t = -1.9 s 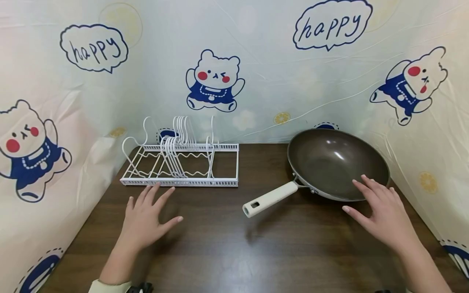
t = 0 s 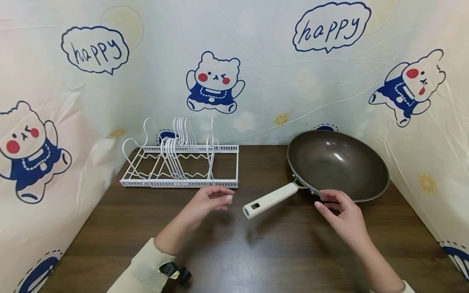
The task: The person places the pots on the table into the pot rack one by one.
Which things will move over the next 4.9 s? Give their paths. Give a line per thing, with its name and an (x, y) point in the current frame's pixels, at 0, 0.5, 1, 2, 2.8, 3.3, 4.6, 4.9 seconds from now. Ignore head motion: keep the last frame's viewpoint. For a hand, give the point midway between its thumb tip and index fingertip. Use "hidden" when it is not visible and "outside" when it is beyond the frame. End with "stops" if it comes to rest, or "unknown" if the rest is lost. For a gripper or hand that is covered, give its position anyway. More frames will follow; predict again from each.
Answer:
white wok with dark interior and cream handle: (337, 166) (337, 166) (337, 167) (336, 165) (335, 166) (335, 162) (327, 145) (323, 144)
left hand: (225, 197) (240, 200) (255, 206) (256, 223) (261, 235) (262, 241) (262, 245) (265, 249)
right hand: (312, 200) (302, 202) (293, 205) (277, 202) (281, 208) (280, 211) (276, 213) (276, 213)

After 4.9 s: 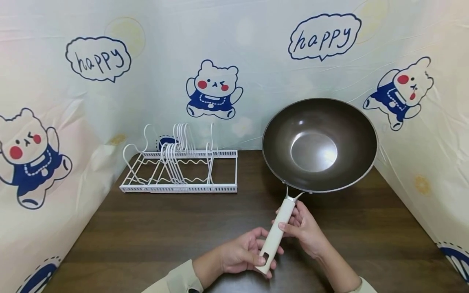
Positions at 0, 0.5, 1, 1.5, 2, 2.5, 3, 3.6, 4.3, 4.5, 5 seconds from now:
white wok with dark interior and cream handle: (320, 147) (306, 141) (303, 142) (297, 140) (287, 140) (282, 136) (280, 138) (288, 133) (277, 134) (273, 130) (263, 124)
left hand: (264, 251) (268, 254) (268, 255) (270, 244) (263, 244) (258, 240) (258, 240) (253, 237) (248, 235) (246, 234) (240, 234)
right hand: (275, 215) (271, 216) (269, 215) (268, 215) (261, 218) (256, 214) (255, 212) (252, 210) (246, 212) (243, 210) (236, 208)

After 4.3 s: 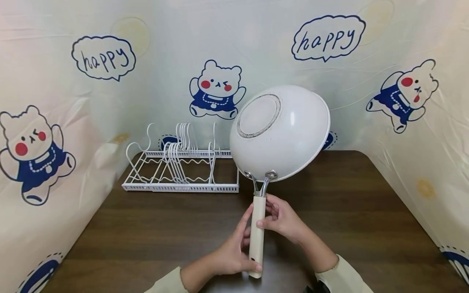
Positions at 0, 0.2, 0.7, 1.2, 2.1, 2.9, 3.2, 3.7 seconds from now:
white wok with dark interior and cream handle: (280, 134) (276, 130) (266, 124) (250, 114) (191, 124) (197, 139) stops
left hand: (250, 236) (247, 234) (241, 234) (232, 226) (216, 232) (213, 238) (214, 237) (217, 241)
right hand: (248, 212) (244, 210) (238, 208) (227, 201) (205, 212) (204, 221) stops

